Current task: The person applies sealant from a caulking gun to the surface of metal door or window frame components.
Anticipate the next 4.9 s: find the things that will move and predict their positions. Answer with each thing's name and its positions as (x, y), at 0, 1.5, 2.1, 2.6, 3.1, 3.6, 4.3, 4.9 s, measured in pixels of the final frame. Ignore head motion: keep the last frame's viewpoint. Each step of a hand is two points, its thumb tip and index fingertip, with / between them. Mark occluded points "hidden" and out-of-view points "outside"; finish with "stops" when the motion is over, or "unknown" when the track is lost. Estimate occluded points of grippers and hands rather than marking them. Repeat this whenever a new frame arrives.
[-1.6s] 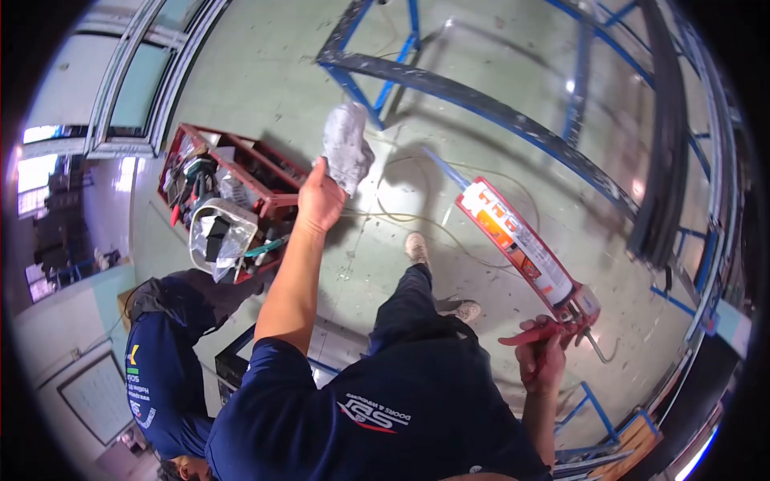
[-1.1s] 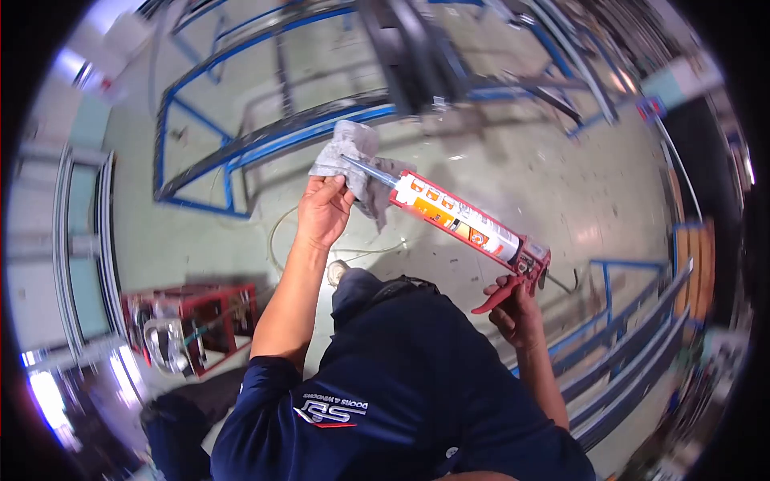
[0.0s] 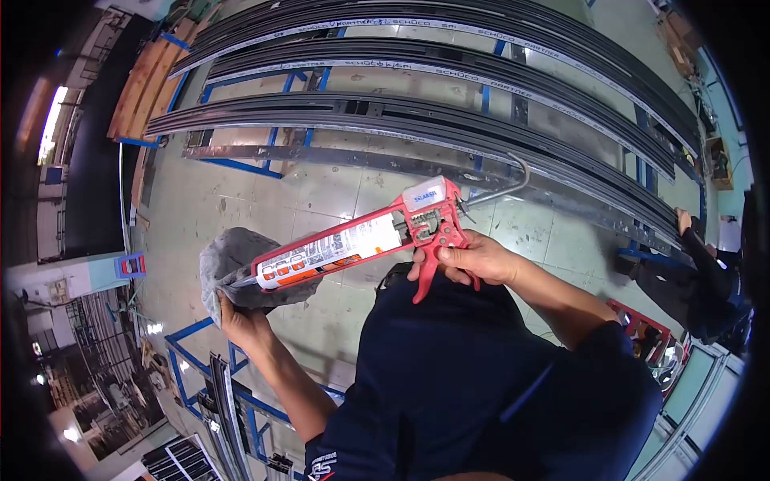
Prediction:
red caulking gun with sealant cartridge: (363, 239) (629, 189) (649, 220) (569, 169) (543, 146) (524, 140) (504, 107) (455, 62)
grey cloth rag: (238, 267) (275, 123) (277, 131) stops
left hand: (219, 292)/(221, 276) (288, 143)/(273, 123) (423, 155)/(402, 113) (525, 161)/(545, 112) (493, 154)/(510, 116) (494, 144)/(502, 119) (487, 129)/(484, 95) (449, 76)/(455, 58)
right hand: (441, 248)/(421, 258) (650, 279)/(622, 256) (682, 287)/(656, 282) (636, 232)/(622, 238) (565, 160)/(563, 178) (557, 151)/(562, 178) (529, 88)/(550, 116) (494, 57)/(496, 42)

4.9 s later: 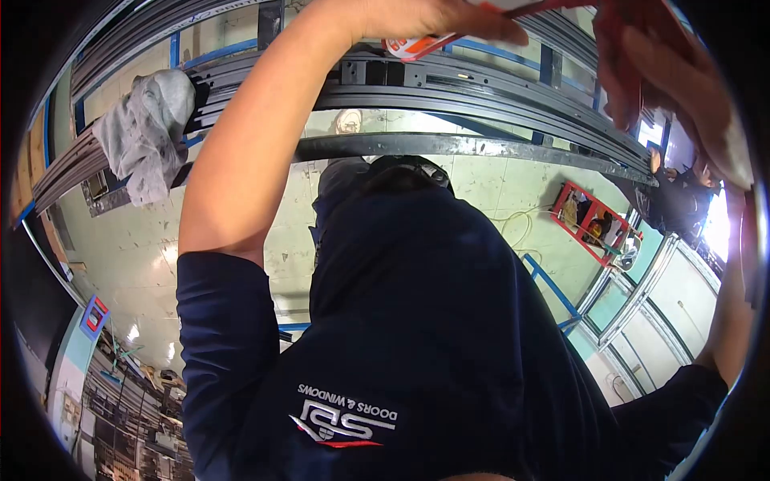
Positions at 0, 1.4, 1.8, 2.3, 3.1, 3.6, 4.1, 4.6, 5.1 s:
red caulking gun with sealant cartridge: (529, 10) (555, 73) (556, 65) (547, 41) (551, 69) (557, 49) (570, 72) stops
left hand: (523, 41)/(529, 2) (543, 84)/(521, 25) (544, 75)/(526, 16) (547, 68)/(524, 11) (547, 74)/(519, 12) (562, 87)/(534, 8) (562, 74)/(526, 9) (567, 81)/(537, 14) (561, 79)/(531, 12)
right hand: (622, 73)/(607, 19) (615, 162)/(608, 122) (628, 162)/(622, 125) (638, 95)/(609, 90) (630, 131)/(629, 91) (621, 114)/(607, 108) (642, 157)/(652, 93) (637, 150)/(642, 92) (642, 144)/(639, 96)

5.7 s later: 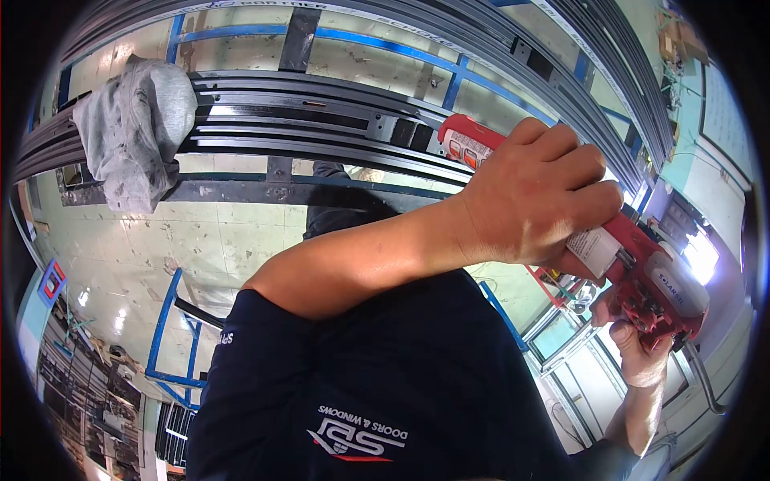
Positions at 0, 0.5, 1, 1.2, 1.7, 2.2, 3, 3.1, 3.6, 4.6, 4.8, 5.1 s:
red caulking gun with sealant cartridge: (599, 243) (595, 243) (595, 244) (594, 244) (595, 240) (595, 237) (600, 237) (601, 238) (607, 250) (540, 306) (509, 324) (522, 336)
left hand: (579, 253)/(603, 207) (583, 253)/(602, 196) (581, 251)/(602, 197) (582, 248)/(602, 196) (583, 233)/(599, 200) (584, 256)/(600, 195) (591, 264)/(603, 199) (592, 266)/(604, 201) (596, 261)/(613, 207) (533, 340)/(559, 316) (508, 347)/(527, 322) (520, 354)/(545, 339)
right hand: (613, 326)/(618, 278) (611, 319)/(626, 278) (610, 318)/(622, 292) (612, 320)/(626, 283) (616, 325)/(634, 268) (675, 342)/(659, 276) (682, 355)/(655, 282) (681, 363)/(658, 283) (673, 368)/(655, 293) (557, 356)/(562, 313) (578, 343)/(540, 322) (557, 348)/(535, 326)

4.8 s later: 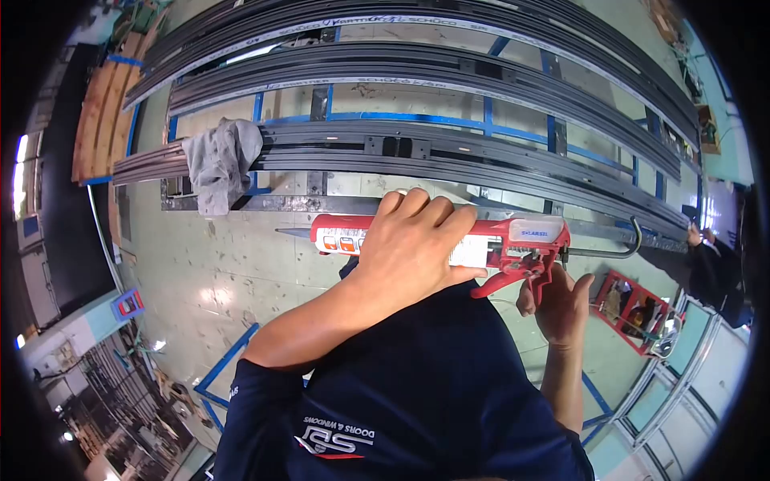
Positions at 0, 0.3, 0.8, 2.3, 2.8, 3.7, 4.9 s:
red caulking gun with sealant cartridge: (467, 243) (511, 280) (562, 267) (488, 383) (515, 369) (544, 392) (604, 346)
left hand: (474, 271)/(467, 218) (513, 303)/(523, 259) (553, 285)/(587, 245) (487, 184)/(502, 132) (485, 185)/(504, 135) (651, 243)/(652, 212) (647, 238)/(649, 209)
right hand: (594, 278)/(535, 265) (584, 313)/(549, 292) (602, 322)/(578, 285) (486, 387)/(476, 388) (506, 381)/(493, 377) (536, 387)/(528, 388) (603, 358)/(599, 362)

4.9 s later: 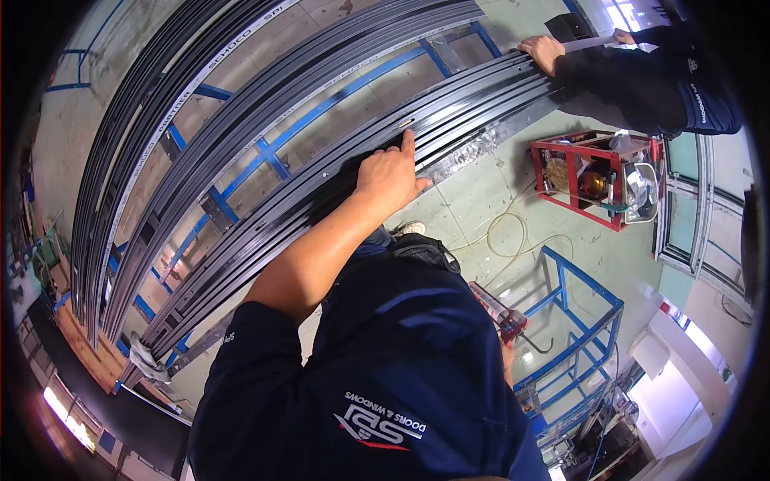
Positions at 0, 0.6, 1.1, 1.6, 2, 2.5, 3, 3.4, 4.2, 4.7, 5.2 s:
red caulking gun with sealant cartridge: (497, 311) (497, 316) (500, 319) (503, 313) (444, 316) (368, 357) (340, 365) (346, 382) (339, 381) (345, 386) (348, 383)
left hand: (427, 182)/(404, 132) (427, 183)/(404, 133) (426, 185)/(405, 134) (353, 270)/(336, 236) (217, 338)/(186, 332) (169, 352)/(141, 330) stops
right hand: (500, 328)/(495, 336) (497, 333)/(490, 345) (495, 334)/(490, 337) (490, 319)/(483, 329) (453, 334)/(451, 343) (376, 370)/(373, 379) (348, 387)/(348, 391) (351, 400)/(348, 404) (344, 399)/(342, 406) (348, 403)/(346, 410) (350, 402)/(349, 407)

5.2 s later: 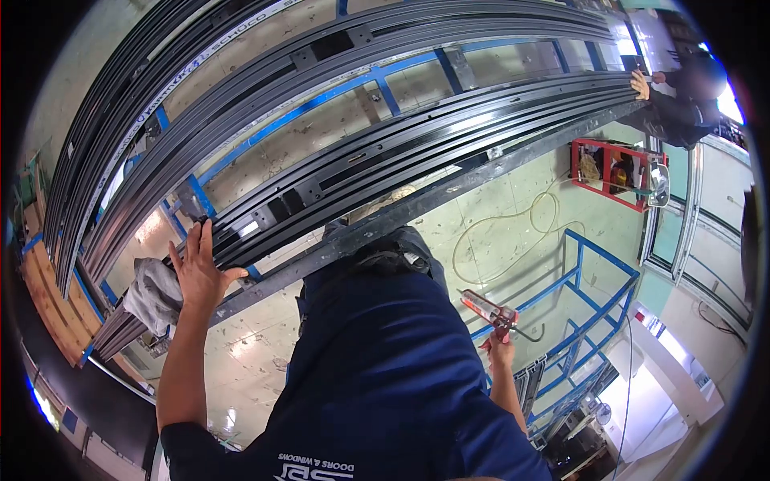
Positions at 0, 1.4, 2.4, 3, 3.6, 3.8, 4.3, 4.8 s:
red caulking gun with sealant cartridge: (490, 311) (342, 269) (295, 237) (269, 221) (290, 212) (300, 204) (312, 207) (378, 263)
left hand: (244, 274)/(206, 220) (326, 232)/(297, 216) (316, 219)/(264, 196) (301, 210)/(238, 191) (307, 207)/(246, 186) (305, 203)/(255, 180) (306, 206)/(259, 185) (263, 270)/(246, 254)
right hand: (493, 334)/(490, 340) (410, 420)/(423, 347) (321, 395)/(365, 326) (272, 370)/(359, 317) (302, 342)/(400, 245) (459, 347)/(418, 267) (558, 319)/(443, 286) (614, 355)/(495, 342)

